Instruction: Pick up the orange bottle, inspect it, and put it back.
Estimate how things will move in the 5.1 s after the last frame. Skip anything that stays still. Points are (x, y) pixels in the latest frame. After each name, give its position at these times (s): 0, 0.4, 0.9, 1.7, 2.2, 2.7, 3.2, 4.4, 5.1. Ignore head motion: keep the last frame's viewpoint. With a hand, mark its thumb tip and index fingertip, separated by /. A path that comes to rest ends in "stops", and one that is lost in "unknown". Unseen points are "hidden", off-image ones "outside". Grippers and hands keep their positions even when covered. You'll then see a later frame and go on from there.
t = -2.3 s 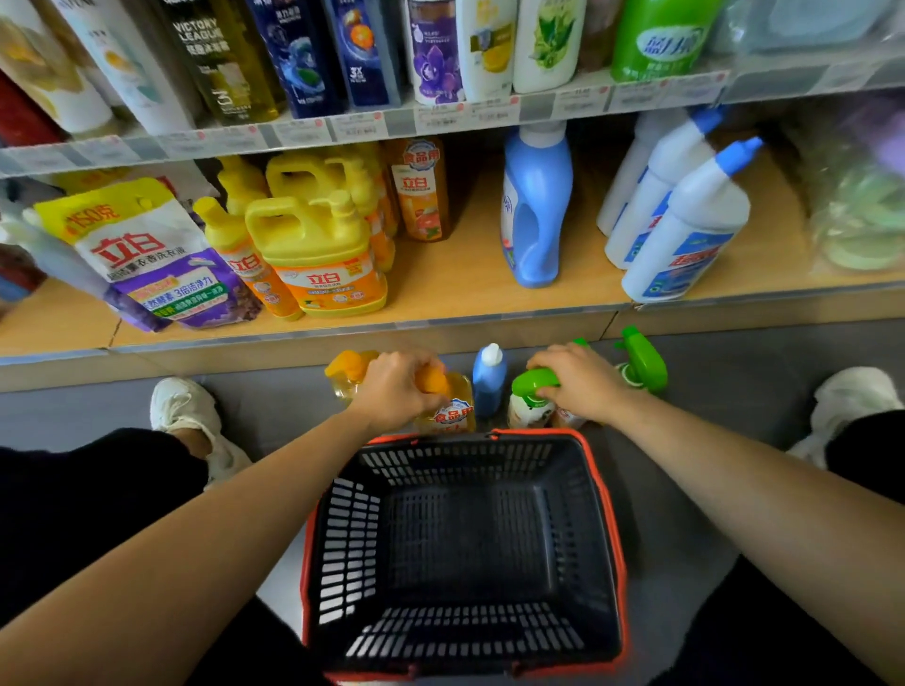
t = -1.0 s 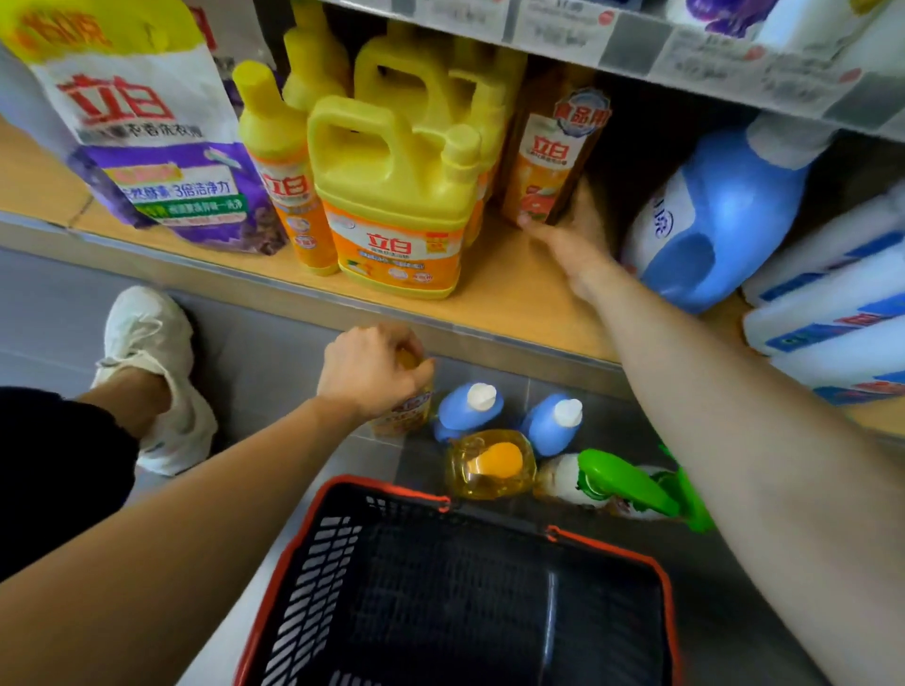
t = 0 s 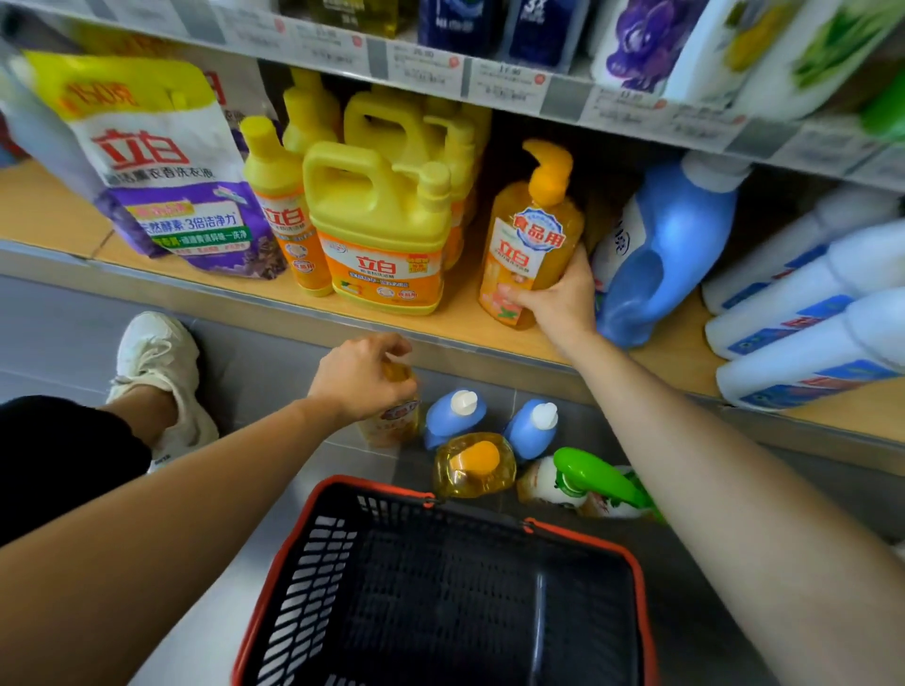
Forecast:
orange pump bottle of dish soap: (529, 248) (597, 348) outside outside outside outside outside outside outside
left hand: (418, 380)/(411, 353) (496, 334)/(482, 277) (611, 504)/(595, 443) (597, 600)/(633, 475) (553, 526)/(592, 398) (495, 426)/(537, 361) (473, 427)/(520, 348) (616, 441)/(582, 391) (688, 604)/(622, 451)
right hand: (499, 291)/(543, 245) (563, 382)/(592, 314) (649, 594)/(702, 451) (657, 648)/(657, 496) (652, 680)/(601, 531) (638, 648)/(605, 510) (662, 644)/(614, 518) (716, 559)/(717, 458) (785, 501)/(810, 511)

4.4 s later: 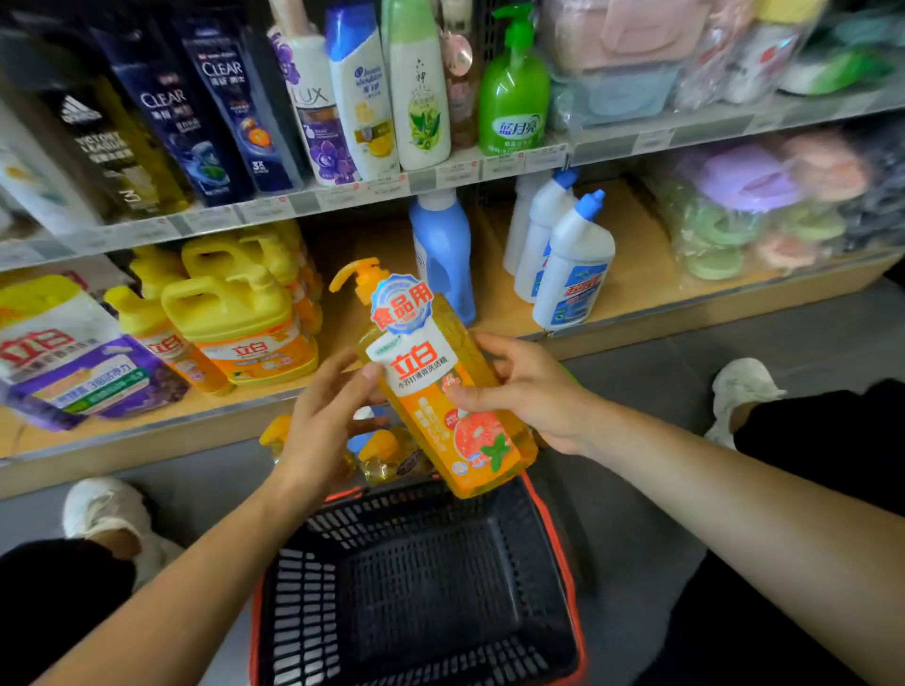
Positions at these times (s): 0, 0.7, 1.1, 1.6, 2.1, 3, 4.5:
orange pump bottle of dish soap: (441, 389) (439, 362) (456, 441) (452, 378) (450, 377) (452, 383) (469, 305)
left hand: (381, 366)/(376, 355) (434, 423)/(400, 373) (463, 492)/(451, 402) (401, 364)/(405, 314) (409, 388)/(402, 342) (323, 325)/(350, 340) (428, 394)/(437, 419)
right hand: (447, 397)/(439, 351) (466, 354)/(492, 354) (477, 491)/(458, 405) (451, 420)/(448, 343) (450, 416)/(450, 342) (458, 410)/(453, 346) (506, 276)/(513, 241)

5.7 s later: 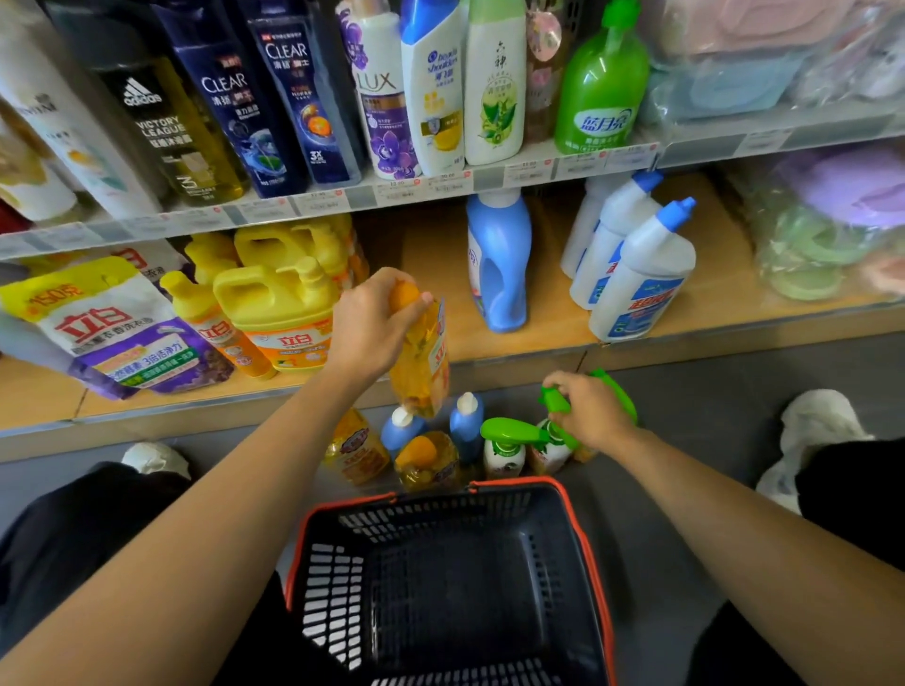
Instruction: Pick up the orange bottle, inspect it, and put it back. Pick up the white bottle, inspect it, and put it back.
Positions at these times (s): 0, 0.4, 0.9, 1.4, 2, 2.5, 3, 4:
orange pump bottle of dish soap: (420, 354) (450, 362) (488, 341) (515, 389) (507, 396) (507, 396) hidden hidden
white toilet cleaner bottle with blue cap: (643, 277) (643, 277) (643, 277) (643, 277) (659, 274) (663, 292) (536, 451) (487, 560)
left hand: (424, 288)/(410, 283) (443, 303)/(429, 294) (470, 279)/(461, 274) (527, 379)/(518, 360) (526, 411)/(497, 359) (549, 357)/(544, 334) (528, 414)/(500, 350) (487, 512)/(489, 462)
right hand: (552, 419)/(546, 390) (552, 418)/(549, 388) (556, 421)/(564, 404) (557, 424)/(565, 410) (640, 260)/(676, 216) (633, 240)/(641, 232) (568, 278)/(560, 282) (517, 413)/(498, 371)

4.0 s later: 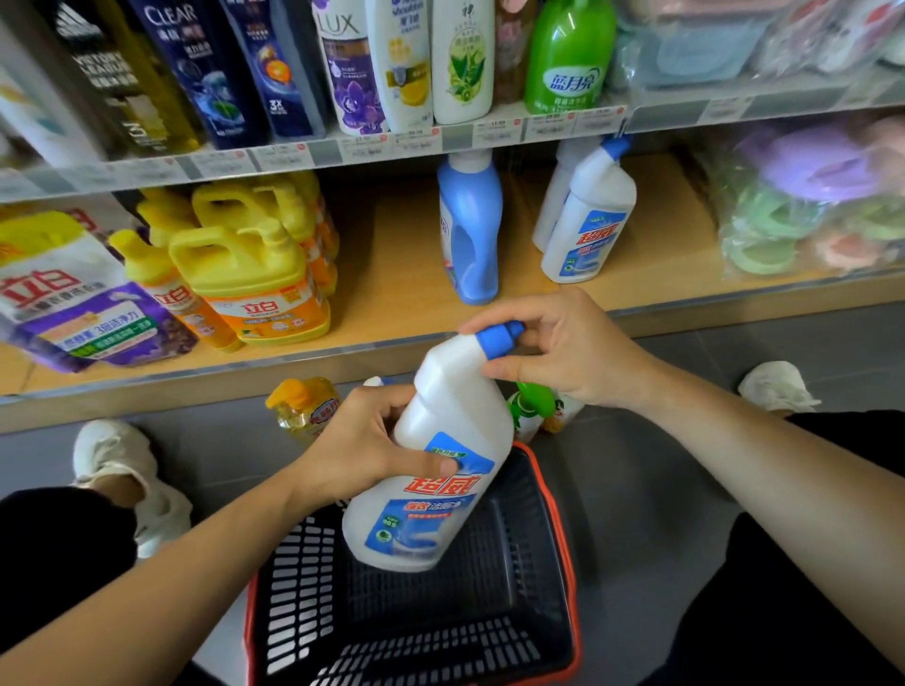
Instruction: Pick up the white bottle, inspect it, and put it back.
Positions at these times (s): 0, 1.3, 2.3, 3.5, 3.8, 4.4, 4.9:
white toilet cleaner bottle with blue cap: (433, 460) (451, 439) (416, 320) (485, 392) (487, 368) (481, 337) (462, 357)
left hand: (453, 465)/(455, 418) (472, 453)/(473, 402) (419, 367)/(421, 334) (471, 409)/(455, 324) (450, 387)/(447, 315) (433, 373)/(436, 318) (419, 333)/(388, 338)
right hand: (482, 367)/(463, 324) (487, 346)/(473, 317) (447, 416)/(441, 353) (501, 440)/(498, 378) (496, 412)/(496, 347) (495, 381)/(501, 319) (484, 402)/(482, 321)

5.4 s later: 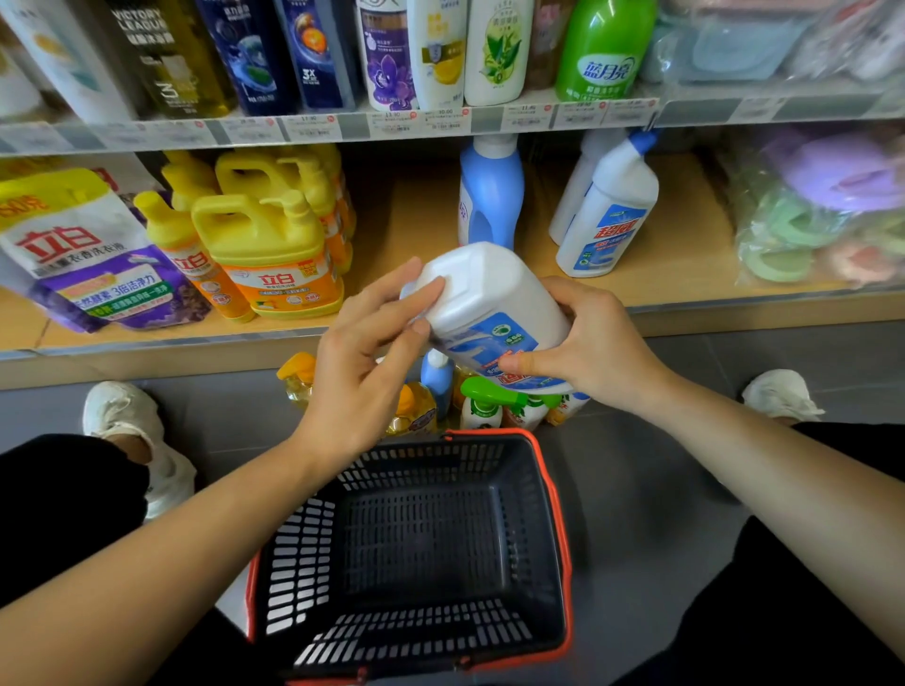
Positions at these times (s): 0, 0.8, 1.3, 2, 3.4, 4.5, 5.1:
white toilet cleaner bottle with blue cap: (495, 314) (506, 319) (560, 294) (674, 388) (631, 415) (598, 439) (598, 439)
white toilet cleaner bottle with blue cap: (608, 209) (608, 209) (608, 209) (608, 209) (630, 210) (633, 317) (566, 412)
left hand: (418, 321)/(433, 278) (441, 339)/(406, 248) (536, 447)/(522, 425) (627, 406)/(595, 428) (620, 237)/(587, 203) (565, 354)/(538, 324) (536, 417)/(504, 342)
right hand: (499, 361)/(510, 299) (508, 333)/(513, 296) (566, 285)/(573, 266) (692, 406)/(721, 395) (630, 407)/(647, 393) (646, 259)/(636, 278) (550, 295)/(559, 314)

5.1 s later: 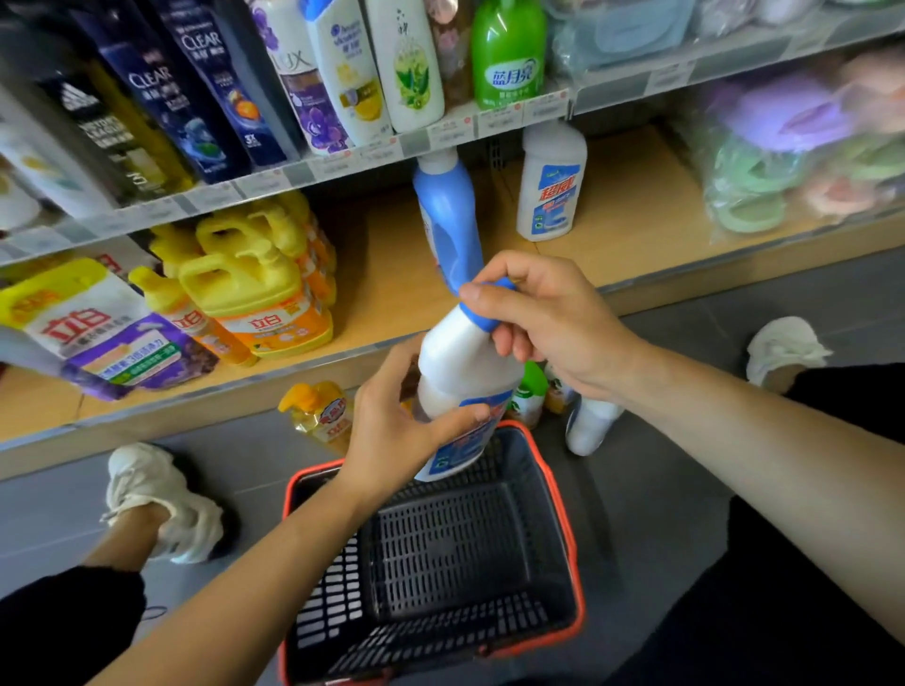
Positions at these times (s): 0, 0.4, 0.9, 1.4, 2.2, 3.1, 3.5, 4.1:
white toilet cleaner bottle with blue cap: (464, 385) (420, 451) (354, 505) (346, 478) (377, 477) (337, 360) (361, 363) (359, 414)
left hand: (481, 400)/(446, 338) (445, 433)/(428, 365) (420, 480)/(422, 413) (422, 454)/(416, 397) (427, 444)/(435, 397) (302, 330)/(328, 319) (360, 366)/(337, 342) (423, 471)/(403, 400)
right hand: (465, 288)/(476, 303) (449, 361)/(440, 329) (435, 419)/(415, 378) (439, 364)/(422, 344) (440, 371)/(422, 345) (434, 444)/(433, 369) (453, 387)/(451, 317) (419, 436)/(403, 349)

